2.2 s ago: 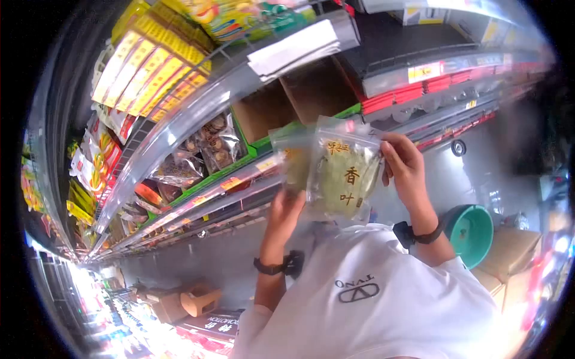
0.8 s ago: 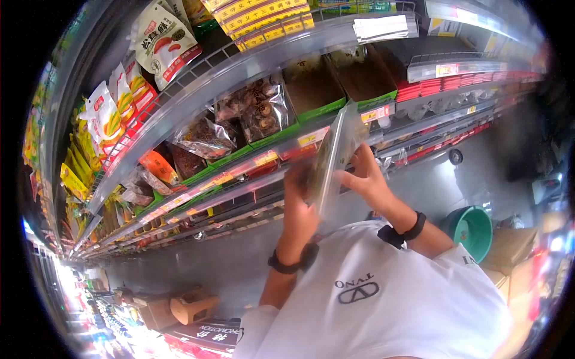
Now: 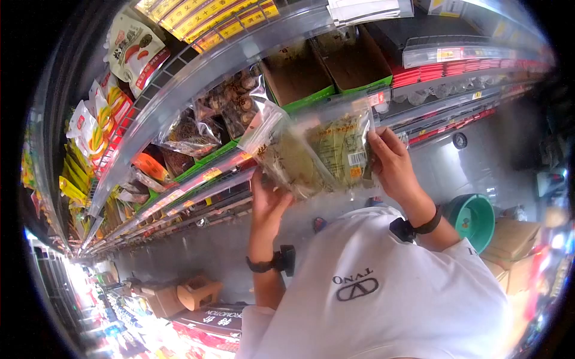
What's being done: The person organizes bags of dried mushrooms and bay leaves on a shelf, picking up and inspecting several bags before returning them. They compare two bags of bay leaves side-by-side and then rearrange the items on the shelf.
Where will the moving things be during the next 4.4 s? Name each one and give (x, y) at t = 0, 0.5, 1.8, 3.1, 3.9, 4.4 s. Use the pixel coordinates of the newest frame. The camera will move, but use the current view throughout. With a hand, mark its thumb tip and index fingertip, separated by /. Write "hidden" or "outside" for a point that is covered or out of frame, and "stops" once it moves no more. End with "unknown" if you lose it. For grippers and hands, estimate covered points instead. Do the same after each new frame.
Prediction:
clear bag of bay leaves: (341, 148) (330, 156) (330, 163) (298, 180) (269, 187) (249, 195)
clear bag of bay leaves: (287, 157) (298, 166) (300, 203) (252, 189) (226, 206) (217, 208)
left hand: (286, 193)/(264, 164) (286, 181)/(280, 165) (291, 201)/(299, 185) (279, 219)/(274, 184) (262, 232)/(245, 202) (240, 230)/(229, 208)
right hand: (372, 134)/(368, 139) (352, 151)/(354, 156) (361, 143)/(362, 146) (397, 334)/outside (365, 291)/(352, 291) (259, 216)/(264, 197)

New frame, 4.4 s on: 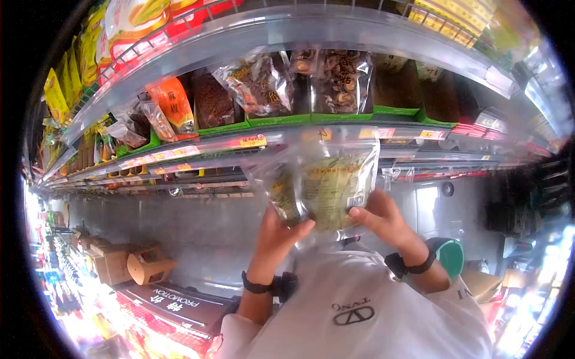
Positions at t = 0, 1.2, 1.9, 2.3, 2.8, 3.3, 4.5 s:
clear bag of bay leaves: (336, 184) (490, 212) (483, 246) (441, 273) (413, 295) (420, 298) (445, 268)
clear bag of bay leaves: (278, 187) (449, 207) (442, 244) (351, 294) (311, 313) (334, 312) (281, 357)
left hand: (312, 223)/(291, 191) (447, 244)/(436, 220) (431, 282)/(421, 260) (345, 325)/(330, 303) (303, 341)/(289, 319) (341, 339)/(318, 317) (309, 348)/(342, 329)
right hand: (352, 213)/(348, 191) (493, 235)/(490, 219) (481, 272)/(482, 253) (443, 299)/(447, 278) (423, 317)/(425, 291) (419, 322)/(429, 296) (440, 293)/(454, 279)

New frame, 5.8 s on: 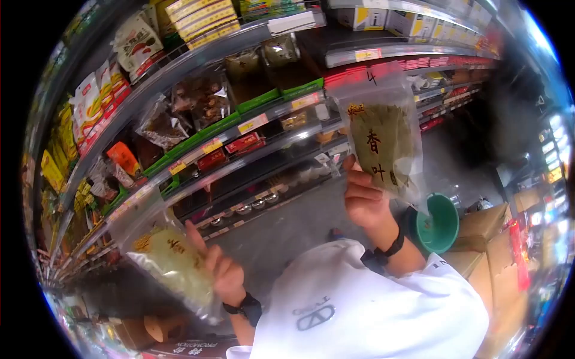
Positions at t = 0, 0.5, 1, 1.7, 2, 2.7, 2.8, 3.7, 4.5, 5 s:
clear bag of bay leaves: (382, 139) (282, 168) (284, 188) (266, 182) (221, 213) (252, 212) (263, 211) (317, 158) (378, 135) (388, 131)
clear bag of bay leaves: (171, 256) (204, 206) (248, 208) (215, 226) (203, 224) (218, 226) (222, 223) (211, 216) (283, 117) (283, 58)
left hand: (193, 257)/(191, 222) (224, 236)/(206, 229) (267, 256)/(238, 221) (230, 239)/(219, 230) (248, 242)/(233, 222) (248, 239)/(240, 223) (249, 240)/(240, 224) (223, 235)/(214, 225) (282, 138)/(276, 131) (283, 70)/(274, 68)
right hand: (374, 163)/(350, 156) (314, 192)/(318, 179) (288, 224)/(276, 196) (294, 210)/(292, 189) (263, 243)/(244, 230) (275, 228)/(275, 199) (279, 227)/(279, 207) (331, 177)/(336, 169) (388, 145)/(386, 145) (395, 141)/(397, 145)

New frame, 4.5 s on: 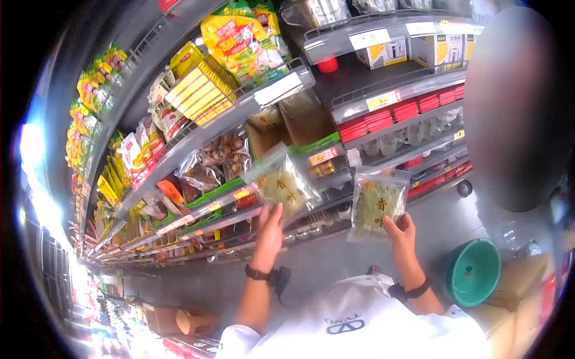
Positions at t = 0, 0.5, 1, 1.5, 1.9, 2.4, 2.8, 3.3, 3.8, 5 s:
clear bag of bay leaves: (378, 205) (398, 195) (376, 189) (359, 188) (346, 182) (328, 162) (326, 155) (329, 155) (309, 130) (307, 120)
clear bag of bay leaves: (282, 185) (295, 115) (301, 121) (298, 122) (285, 128) (285, 128) (285, 128) hidden hidden hidden
left hand: (278, 206)/(278, 196) (296, 127)/(289, 124) (299, 121)/(290, 110) (295, 122)/(289, 115) (304, 143)/(299, 140) (284, 143)/(278, 139) (275, 124)/(270, 127) (279, 121)/(278, 119) (276, 124)/(271, 125) (299, 122)/(281, 114)
right hand: (387, 217)/(389, 214) (402, 209)/(407, 211) (377, 203)/(384, 204) (359, 201)/(367, 204) (346, 195)/(355, 196) (326, 179)/(337, 175) (330, 169)/(339, 163) (342, 167)/(349, 158) (330, 148)/(329, 133) (312, 127)/(318, 108)

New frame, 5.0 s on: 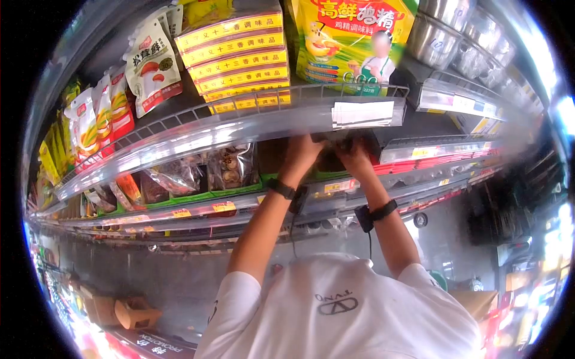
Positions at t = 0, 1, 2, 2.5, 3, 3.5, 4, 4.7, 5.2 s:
clear bag of bay leaves: (336, 141) (334, 146) (335, 149) (327, 146) (324, 143) (332, 145) stops
clear bag of bay leaves: hidden hidden hidden hidden hidden hidden (278, 142) (279, 158) (325, 187)
left hand: (329, 142)/(306, 121) (325, 158)/(308, 131) (314, 197)/(302, 175) (308, 198)/(300, 175) (301, 197)/(297, 174) (298, 199)/(296, 174) (298, 202)/(294, 175) (298, 198)/(298, 176) (286, 198)/(287, 191)
right hand: (337, 150)/(350, 130) (343, 156)/(348, 137) (337, 179)/(337, 173) (320, 154)/(329, 127) (323, 150)/(331, 126) (276, 142)/(287, 128) (272, 138)/(282, 127) (290, 159)/(297, 154) (337, 206)/(338, 202)

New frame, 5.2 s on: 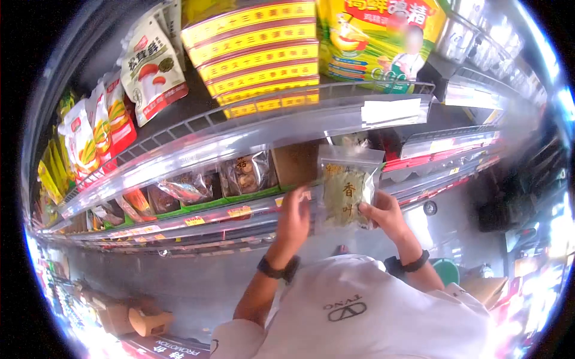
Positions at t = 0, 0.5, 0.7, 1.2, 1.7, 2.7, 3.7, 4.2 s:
clear bag of bay leaves: (348, 187) (332, 201) (331, 202) (330, 200) (331, 189) (293, 207) (285, 206) (342, 171)
left hand: (308, 201)/(308, 193) (331, 228)/(322, 221) (329, 230)/(321, 222) (324, 227)/(314, 214) (336, 237)/(310, 196) (275, 240)/(297, 215) (281, 244)/(290, 219) (339, 201)/(314, 173)
right hand: (361, 206)/(361, 201) (349, 219)/(354, 215) (348, 222)/(352, 217) (346, 221)/(351, 216) (346, 223)/(345, 201) (348, 234)/(337, 223) (346, 229)/(337, 220) (358, 211)/(362, 175)

